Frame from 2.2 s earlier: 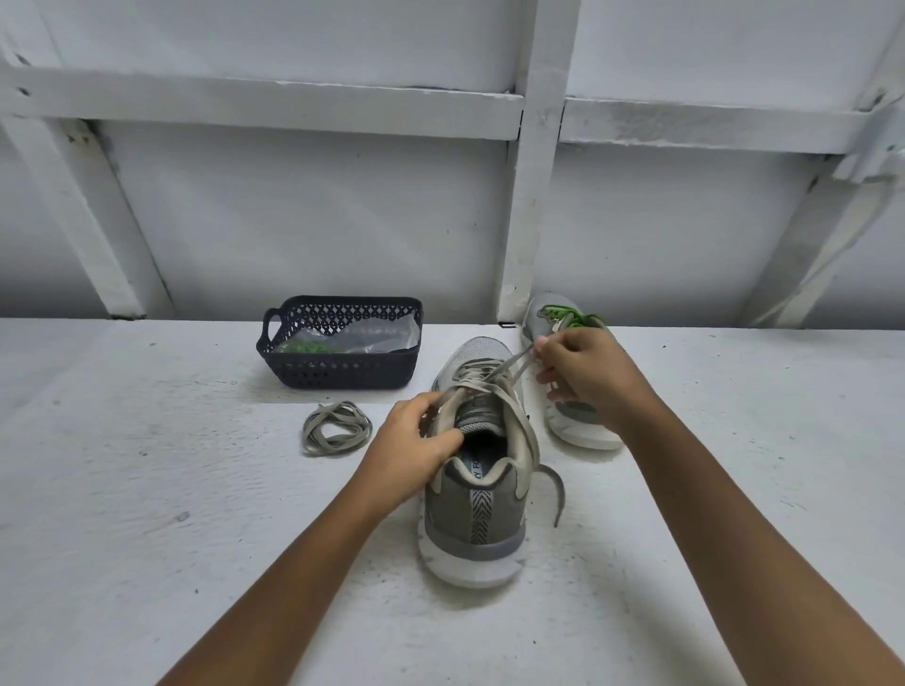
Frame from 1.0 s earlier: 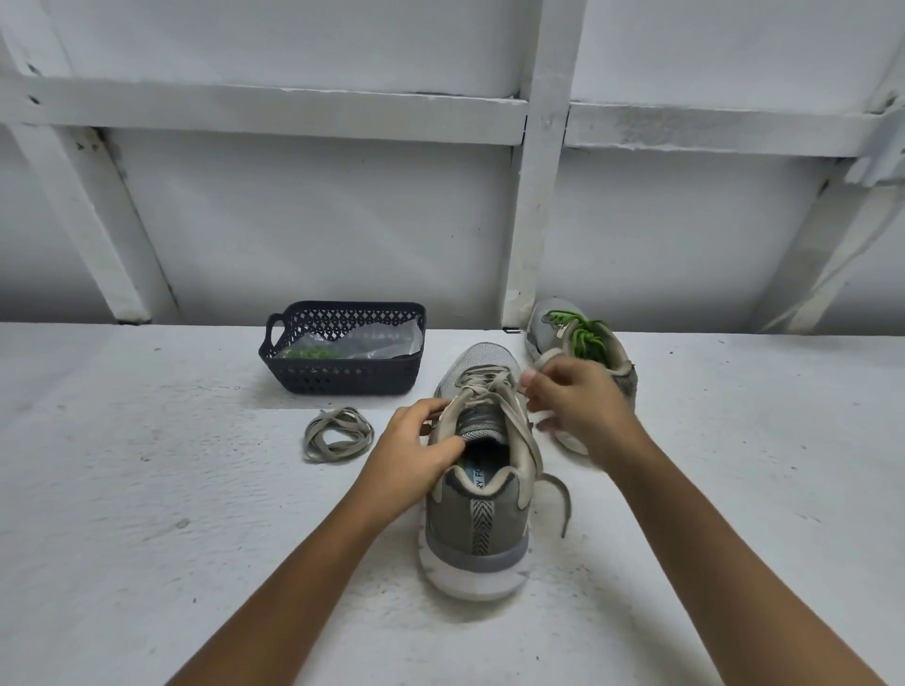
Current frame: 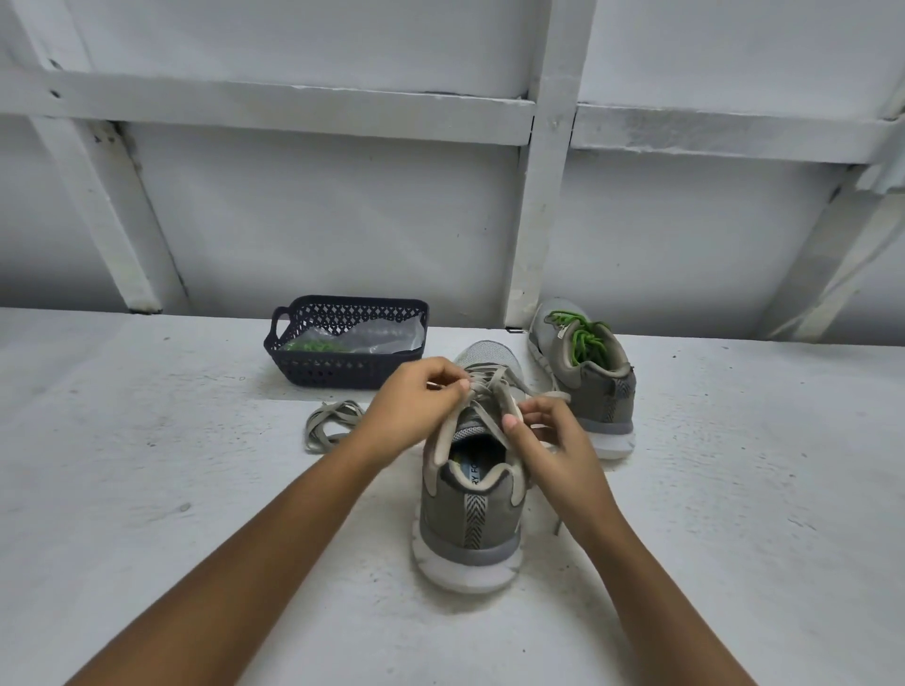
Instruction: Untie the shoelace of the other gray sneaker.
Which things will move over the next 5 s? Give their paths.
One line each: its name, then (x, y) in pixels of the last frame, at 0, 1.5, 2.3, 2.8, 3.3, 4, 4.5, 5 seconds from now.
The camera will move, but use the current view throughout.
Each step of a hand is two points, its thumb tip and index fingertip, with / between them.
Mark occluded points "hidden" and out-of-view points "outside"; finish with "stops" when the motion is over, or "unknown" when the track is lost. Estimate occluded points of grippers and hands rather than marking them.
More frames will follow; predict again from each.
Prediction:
gray sneaker shoelace: (489, 385) (467, 378) (476, 384) (481, 382) (479, 382) (489, 394) (490, 392) (491, 386)
left hand: (467, 380)/(477, 387) (412, 334)/(420, 355) (451, 371)/(462, 386) (398, 373)/(379, 364) (466, 376)/(457, 382) (459, 439)/(464, 395) (457, 437)/(460, 395) (456, 435)/(455, 393)
right hand: (502, 417)/(512, 410) (506, 415)/(512, 409) (504, 414)/(510, 408) (536, 357)/(521, 347) (492, 370)/(494, 376) (497, 378)/(498, 390) stops

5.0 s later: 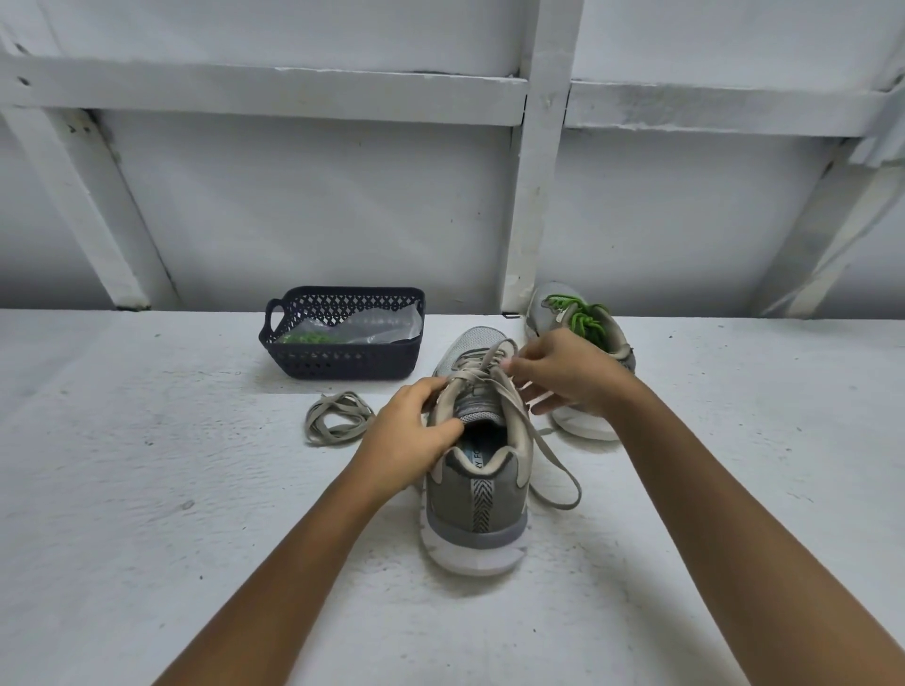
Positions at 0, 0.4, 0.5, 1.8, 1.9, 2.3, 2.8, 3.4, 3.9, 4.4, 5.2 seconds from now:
gray sneaker shoelace: (492, 372) (492, 369) (494, 369) (499, 369) (496, 370) (499, 366) (484, 374) (483, 373) (481, 376) (477, 371) (470, 369)
left hand: (459, 423)/(456, 381) (459, 423)/(458, 381) (461, 423)/(459, 380) (455, 419)/(448, 370) (455, 419)/(448, 370) (459, 417)/(450, 368) (460, 360)/(472, 372) (480, 326)/(488, 331) (467, 364)/(462, 380) (463, 345)/(445, 381) (432, 334)/(443, 349)
right hand: (502, 359)/(504, 381) (500, 353)/(505, 373) (506, 354)/(506, 371) (546, 317)/(536, 338) (510, 351)/(507, 369) (579, 305)/(561, 336) (504, 385)/(507, 385) stops

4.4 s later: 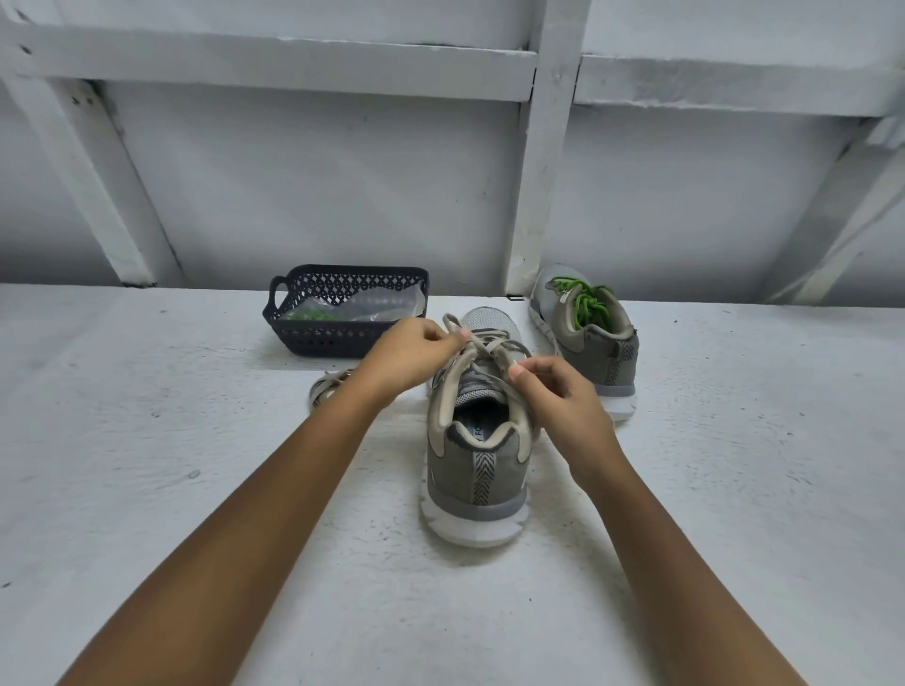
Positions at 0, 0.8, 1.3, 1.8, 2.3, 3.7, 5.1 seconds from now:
gray sneaker shoelace: (479, 349) (472, 347) (475, 350) (479, 350) (476, 349) (492, 373) (497, 356)
left hand: (466, 323)/(447, 359) (434, 312)/(445, 326) (436, 316)/(448, 327) (464, 337)/(472, 350) (449, 329)/(461, 344) (486, 391)/(480, 380) (468, 403)/(458, 354)
right hand: (511, 365)/(508, 369) (511, 365)/(510, 367) (512, 365)/(510, 368) (513, 365)/(510, 368) (511, 365)/(510, 369) (500, 357)/(505, 376) (511, 312)/(510, 342)

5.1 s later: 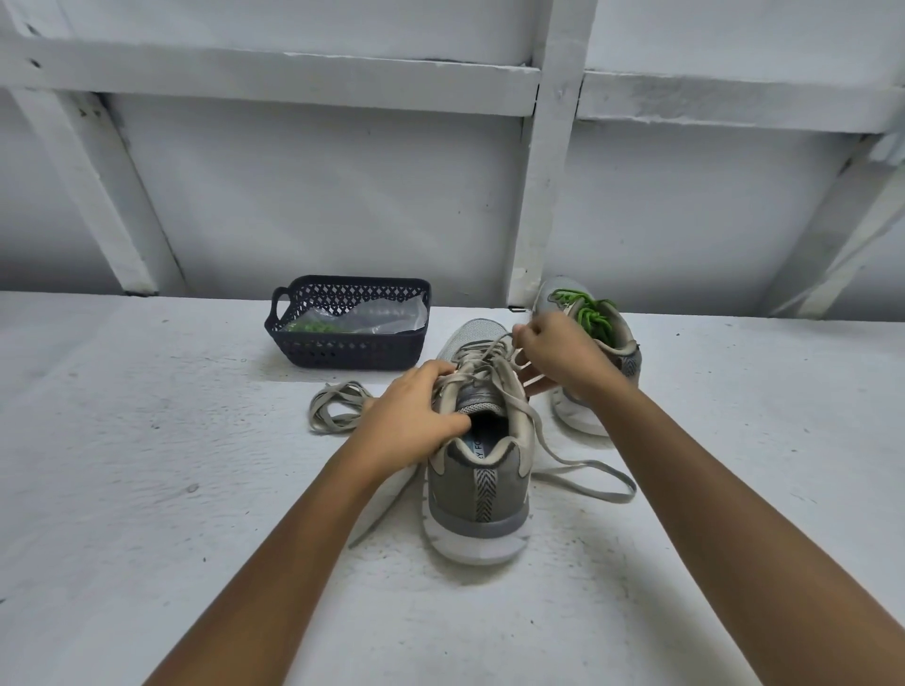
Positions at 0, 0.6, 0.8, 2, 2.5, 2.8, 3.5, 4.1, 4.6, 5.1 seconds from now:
left hand: (469, 419)/(459, 368) (472, 418)/(461, 372) (473, 419)/(462, 374) (468, 414)/(464, 376) (466, 414)/(461, 375) (465, 414)/(460, 375) (466, 414)/(461, 375) (465, 412)/(460, 374) (478, 406)/(461, 375) (470, 360)/(472, 368)
right hand: (513, 326)/(512, 357) (505, 342)/(509, 367) (538, 318)/(528, 333) (538, 307)/(529, 333) (543, 306)/(532, 330) (527, 334)/(521, 348) (510, 356)/(505, 357) (522, 364)/(509, 364) (545, 380)/(557, 413) (503, 362)/(500, 362)

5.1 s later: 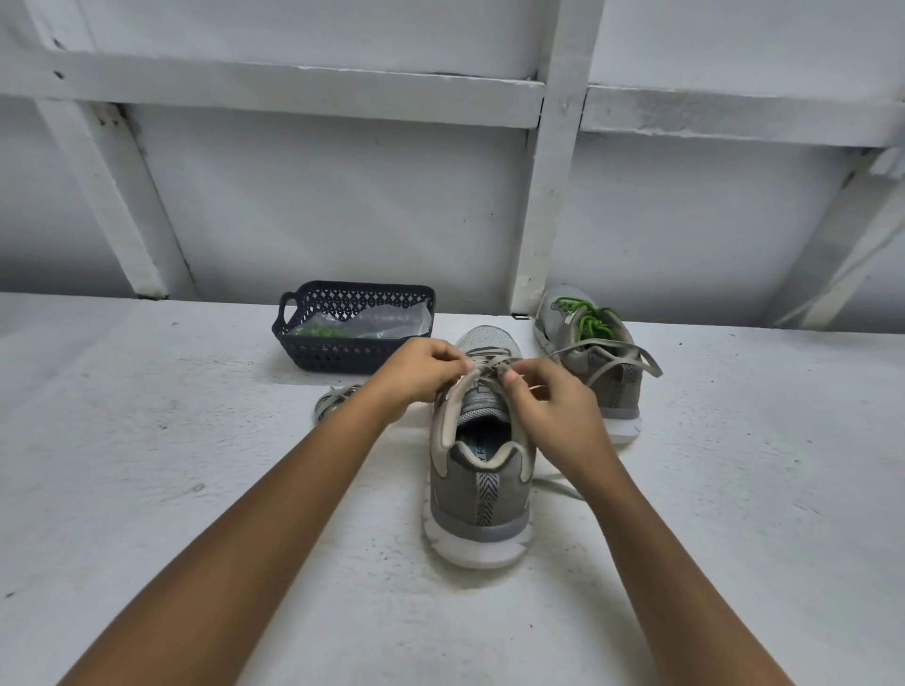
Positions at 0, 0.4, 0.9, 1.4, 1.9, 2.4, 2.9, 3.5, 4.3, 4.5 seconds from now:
left hand: (473, 365)/(475, 373) (475, 333)/(479, 350) (471, 360)/(472, 371) (472, 354)/(464, 373) (470, 352)/(468, 370) (472, 358)/(472, 374) (468, 357)/(470, 376) (463, 352)/(469, 368) (419, 386)/(408, 424) (435, 366)/(429, 367)
right hand: (506, 367)/(503, 368) (506, 370)/(504, 374) (509, 371)/(505, 374) (511, 371)/(505, 374) (510, 371)/(504, 374) (510, 371)/(504, 374) (509, 372)/(503, 374) (510, 373)/(503, 375) (524, 361)/(517, 382) (537, 353)/(526, 335)

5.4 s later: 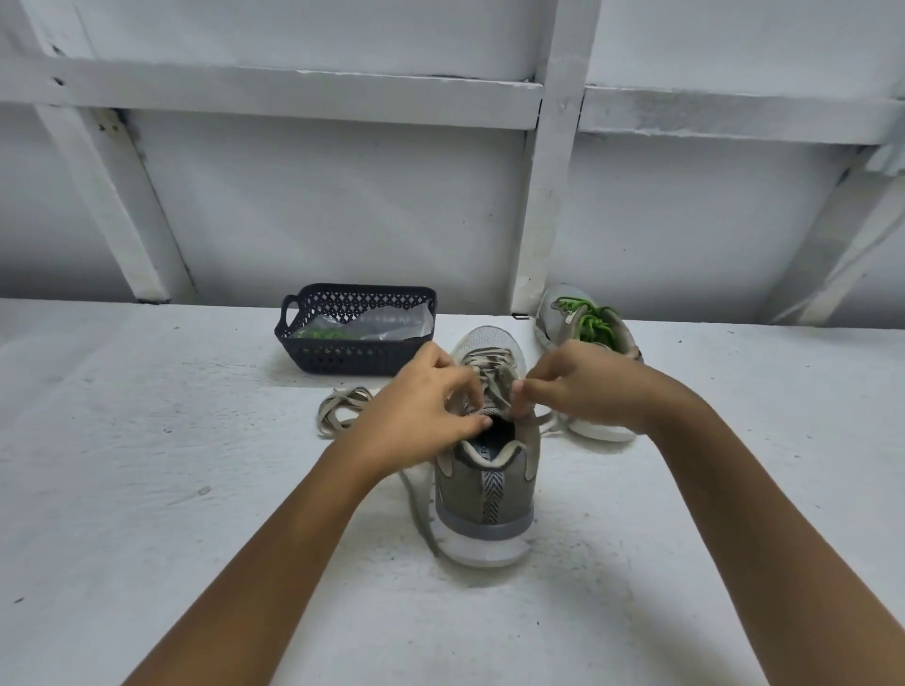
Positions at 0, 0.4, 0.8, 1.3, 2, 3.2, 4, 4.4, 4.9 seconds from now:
gray sneaker shoelace: (493, 385) (494, 371) (492, 368) (493, 364) (506, 359) stops
left hand: (497, 419)/(485, 403) (472, 425)/(469, 366) (474, 428)/(468, 367) (479, 427)/(471, 371) (475, 426)/(474, 378) (467, 420)/(458, 360) (470, 424)/(468, 371) stops
right hand: (507, 379)/(505, 412) (509, 357)/(504, 370) (513, 349)/(510, 353) (508, 362)/(506, 372) (539, 320)/(535, 338) (507, 349)/(513, 368) (541, 315)/(530, 335) (514, 349)/(514, 366) (512, 352)/(513, 370)

